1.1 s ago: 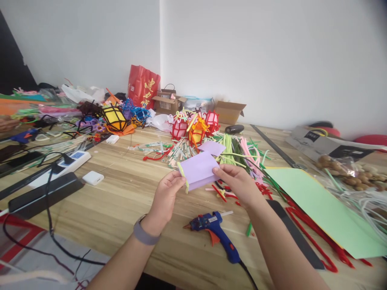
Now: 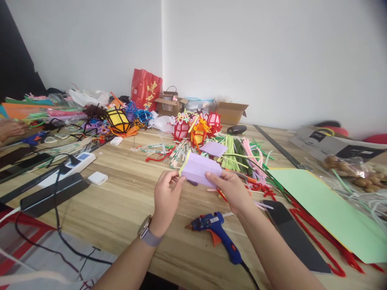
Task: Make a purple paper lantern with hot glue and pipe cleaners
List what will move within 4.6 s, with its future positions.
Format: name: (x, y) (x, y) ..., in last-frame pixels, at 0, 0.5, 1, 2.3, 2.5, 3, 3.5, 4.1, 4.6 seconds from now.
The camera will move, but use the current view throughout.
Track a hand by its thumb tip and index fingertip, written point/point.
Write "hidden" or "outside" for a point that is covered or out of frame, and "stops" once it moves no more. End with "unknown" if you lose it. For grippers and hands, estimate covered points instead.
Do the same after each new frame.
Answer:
purple paper lantern body with green pipe cleaner trim: (201, 170) (202, 170) (204, 172) (201, 167) (201, 167) (201, 171) (218, 190) (195, 166) (193, 165)
left hand: (183, 177)/(182, 176) (181, 177)/(182, 178) (185, 175)/(186, 176) (195, 190)/(197, 192) (196, 190)/(197, 192) (199, 193)/(200, 193) (206, 203)/(208, 202) (184, 173)/(182, 177) (181, 174)/(183, 176)
right hand: (204, 174)/(201, 173) (207, 172)/(204, 172) (209, 175)/(204, 175) (223, 174)/(215, 174) (209, 186)/(205, 181) (213, 184)/(206, 174) (244, 181)/(213, 172) (201, 183)/(198, 183) (200, 181)/(198, 180)

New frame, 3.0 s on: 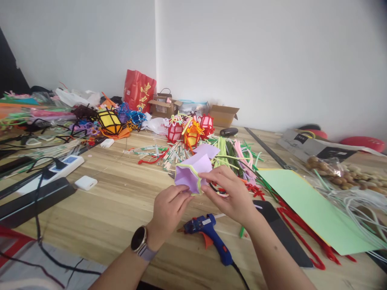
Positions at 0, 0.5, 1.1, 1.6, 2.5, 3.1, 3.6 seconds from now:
purple paper lantern body with green pipe cleaner trim: (193, 173) (209, 192) (187, 168) (185, 167) (187, 162) (181, 160) (188, 162)
left hand: (190, 196)/(192, 195) (198, 205)/(199, 204) (176, 175)/(174, 179) (173, 176)/(175, 178) (173, 174)/(177, 173) (170, 176)/(175, 172) (170, 172)/(185, 178)
right hand: (204, 186)/(198, 176) (232, 183)/(204, 174) (193, 185)/(190, 185) (191, 183)/(190, 182) (188, 182)/(194, 183) (192, 184)/(195, 181) (190, 183)/(191, 182)

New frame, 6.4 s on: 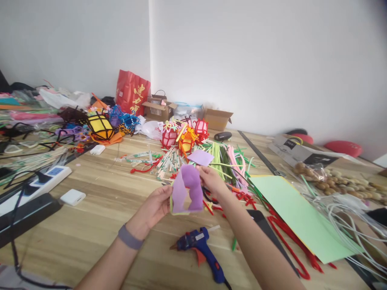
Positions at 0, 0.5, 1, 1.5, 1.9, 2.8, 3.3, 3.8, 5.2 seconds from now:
purple paper lantern body with green pipe cleaner trim: (187, 190) (177, 185) (176, 193) (177, 191) (169, 182) (169, 182) (169, 182) (169, 182) (188, 182)
yellow lantern with orange pipe cleaners: (187, 139) (187, 140) (204, 129) (197, 141) (192, 150) (182, 151) (191, 145) (195, 138) (202, 145)
left hand: (177, 189)/(178, 190) (168, 179)/(166, 179) (167, 183)/(167, 181) (165, 180)/(169, 179) (166, 162)/(167, 163) unknown
right hand: (194, 167)/(191, 175) (190, 142)/(192, 142) (212, 134)/(211, 134) unknown

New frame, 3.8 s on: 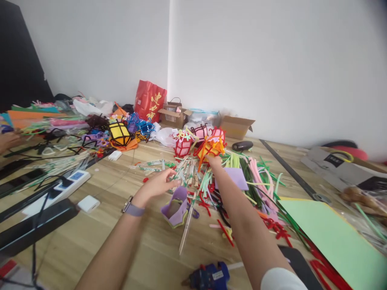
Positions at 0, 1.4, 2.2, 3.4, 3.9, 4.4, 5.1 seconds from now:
purple paper lantern body with green pipe cleaner trim: (176, 208) (207, 212) (218, 218) (205, 222) (205, 220) (198, 213) (177, 192)
yellow lantern with orange pipe cleaners: (211, 149) (220, 158) stops
blue hot glue gun: (212, 276) (212, 276) (212, 276) (212, 276) (212, 276) (212, 276) (227, 278)
left hand: (180, 183)/(177, 178) (197, 216)/(199, 209) (201, 242)/(212, 223) (201, 229)/(200, 229) (203, 229)/(201, 230) (195, 217)/(192, 215) (180, 200)/(176, 200)
right hand: (208, 150)/(210, 149) (227, 214)/(222, 216) (206, 241)/(208, 237) (204, 240)/(206, 235) (209, 236)/(208, 237) (209, 241)/(204, 234) outside

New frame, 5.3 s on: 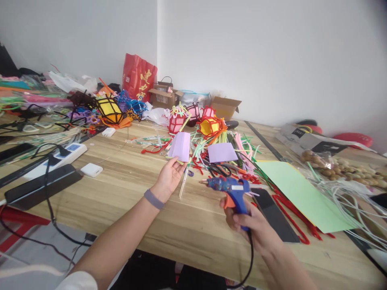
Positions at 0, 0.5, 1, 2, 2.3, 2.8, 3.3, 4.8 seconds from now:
purple paper lantern body with green pipe cleaner trim: (180, 147) (181, 149) (189, 154) stops
blue hot glue gun: (233, 191) (220, 175) (219, 177) stops
left hand: (178, 158)/(178, 155) (179, 158)/(178, 156) (185, 161)/(186, 160) (191, 160)/(189, 165) stops
right hand: (231, 215)/(223, 204) (217, 181)/(214, 182) (213, 180)/(207, 181) (210, 180)/(206, 182) (211, 180)/(206, 182) (211, 180)/(207, 182) (211, 180)/(208, 183) (210, 181)/(213, 192)

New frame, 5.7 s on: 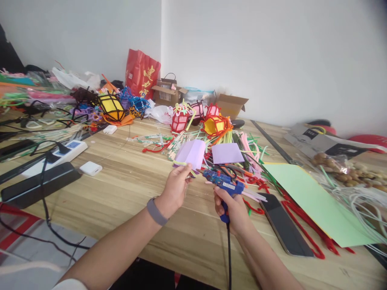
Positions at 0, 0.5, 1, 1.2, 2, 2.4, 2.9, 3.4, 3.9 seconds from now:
purple paper lantern body with green pipe cleaner trim: (190, 154) (190, 154) (184, 150) (184, 149) (191, 151) (196, 155) (198, 155) (199, 154) (203, 155)
blue hot glue gun: (226, 184) (226, 184) (231, 190) (217, 210) (214, 213) stops
left hand: (196, 164)/(192, 169) (196, 164)/(193, 170) (186, 157)/(183, 160) (185, 156)/(182, 158) (191, 160)/(190, 165) (192, 161)/(193, 165) (193, 161)/(194, 166) (196, 165)/(195, 167) (198, 165)/(199, 166)
right hand: (214, 186)/(217, 199) (213, 187)/(217, 202) (224, 192)/(226, 202) (211, 211)/(217, 215) (198, 173)/(198, 171) (201, 173)/(200, 175) (202, 170)/(202, 173) (202, 171)/(202, 171) (204, 172)/(205, 176)

